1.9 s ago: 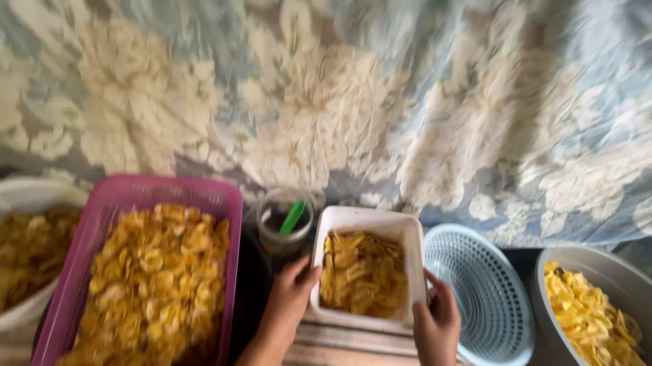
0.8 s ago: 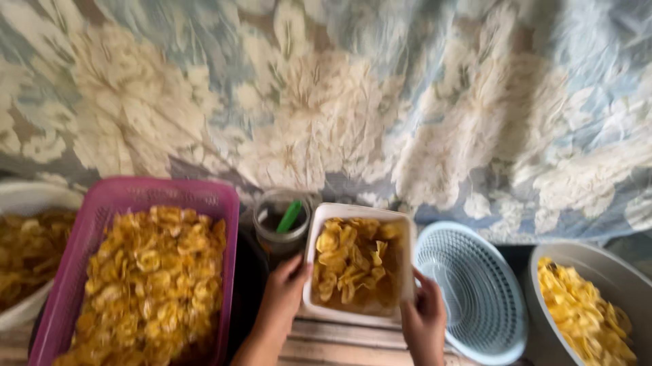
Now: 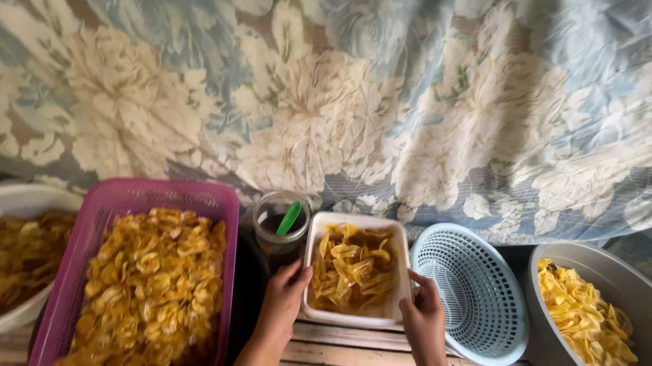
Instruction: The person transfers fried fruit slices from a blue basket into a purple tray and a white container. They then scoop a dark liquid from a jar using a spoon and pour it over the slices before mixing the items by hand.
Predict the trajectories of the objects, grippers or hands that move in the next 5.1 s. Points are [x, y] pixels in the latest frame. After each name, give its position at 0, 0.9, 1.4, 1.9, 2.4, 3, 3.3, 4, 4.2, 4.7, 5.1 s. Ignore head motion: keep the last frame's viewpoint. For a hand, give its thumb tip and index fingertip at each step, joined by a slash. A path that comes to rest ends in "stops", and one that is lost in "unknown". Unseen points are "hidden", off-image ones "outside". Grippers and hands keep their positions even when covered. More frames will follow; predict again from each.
white square plastic container: [357, 269] [365, 271] [365, 271] [363, 263] [359, 258] [367, 265] [369, 271] [366, 263] [363, 264] [367, 267] [368, 259]
small batch of syrup-coated fried fruit slices: [354, 268] [362, 267] [365, 266] [363, 260] [358, 255] [360, 272] [364, 273] [361, 266] [359, 264] [360, 272] [367, 260]

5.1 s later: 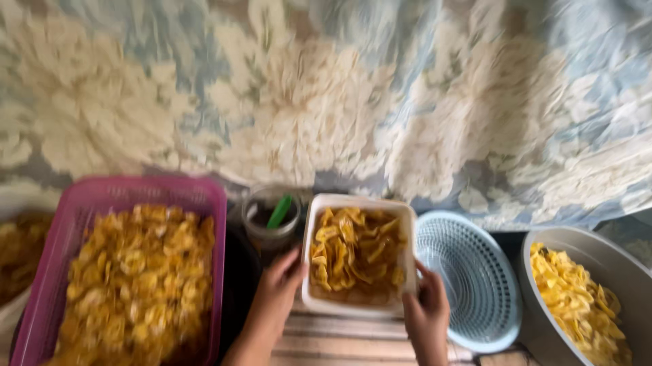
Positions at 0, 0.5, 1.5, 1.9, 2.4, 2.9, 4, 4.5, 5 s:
white square plastic container: [359, 253] [357, 257] [353, 265] [358, 260] [362, 255] [362, 258] [357, 262] [357, 259] [360, 252]
small batch of syrup-coated fried fruit slices: [358, 254] [356, 260] [349, 267] [355, 256] [357, 248] [356, 251] [349, 270] [350, 269] [355, 259]

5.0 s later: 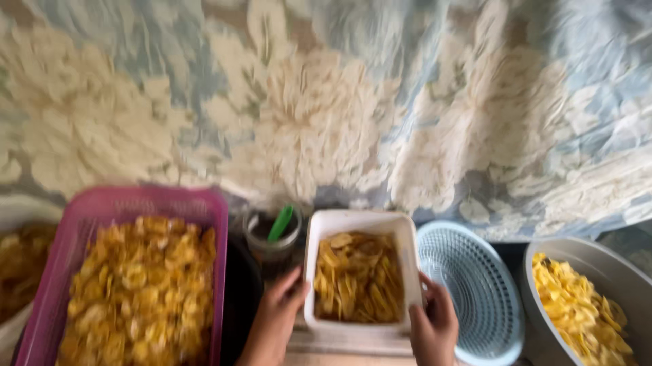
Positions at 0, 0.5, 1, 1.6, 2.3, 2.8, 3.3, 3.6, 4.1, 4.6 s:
white square plastic container: [363, 269] [363, 280] [359, 279] [358, 284] [363, 272] [361, 271] [364, 274] [360, 283] stops

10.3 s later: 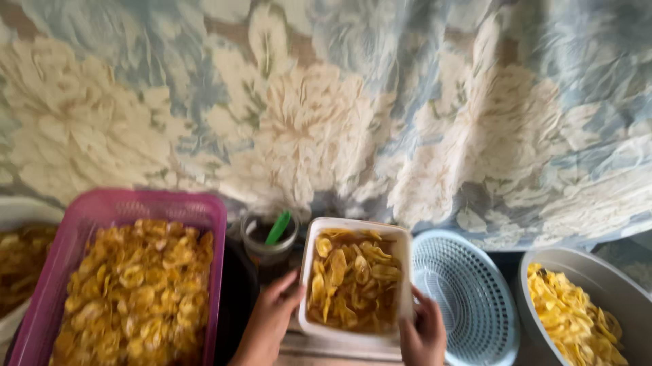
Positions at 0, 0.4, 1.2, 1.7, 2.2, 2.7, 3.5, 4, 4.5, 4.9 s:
white square plastic container: [356, 278] [356, 276] [358, 280] [357, 282] [358, 278] [359, 276] [363, 265] [361, 271] [361, 279] [357, 279]
small batch of syrup-coated fried fruit slices: [356, 280] [349, 283] [354, 276] [356, 273] [353, 272] [357, 273] [358, 266] [358, 268] [357, 273] [348, 291]
left hand: [304, 290]/[299, 276] [302, 283]/[300, 269] [300, 284]/[300, 267] [300, 291]/[300, 274] [300, 285]/[298, 269] [300, 283]/[298, 267] [308, 280]/[305, 264] [304, 282]/[301, 266] [301, 288]/[299, 272] [303, 286]/[303, 272]

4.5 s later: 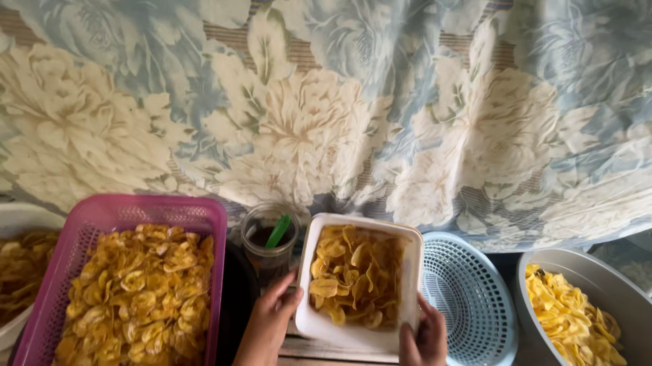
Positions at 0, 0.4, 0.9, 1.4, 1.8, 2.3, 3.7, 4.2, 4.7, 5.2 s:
white square plastic container: [361, 282] [357, 282] [356, 285] [352, 286] [352, 283] [354, 283] [352, 285] [354, 286] [458, 255] [511, 244]
small batch of syrup-coated fried fruit slices: [357, 276] [348, 294] [348, 294] [344, 294] [352, 283] [350, 284] [348, 281] [352, 280] [432, 257] [475, 287]
left hand: [302, 291]/[299, 276] [303, 290]/[303, 275] [302, 297]/[301, 281] [298, 295]/[295, 279] [298, 295]/[296, 280] [300, 295]/[298, 278] [298, 293]/[295, 278] [303, 294]/[298, 276] [374, 252]/[371, 232] [404, 291]/[398, 270]
right hand: [405, 321]/[415, 292] [406, 314]/[415, 284] [406, 318]/[413, 290] [400, 315]/[409, 288] [402, 322]/[410, 294] [405, 317]/[413, 290] [401, 317]/[406, 285] [402, 318]/[410, 286] [510, 285]/[522, 249] [522, 284]/[508, 259]

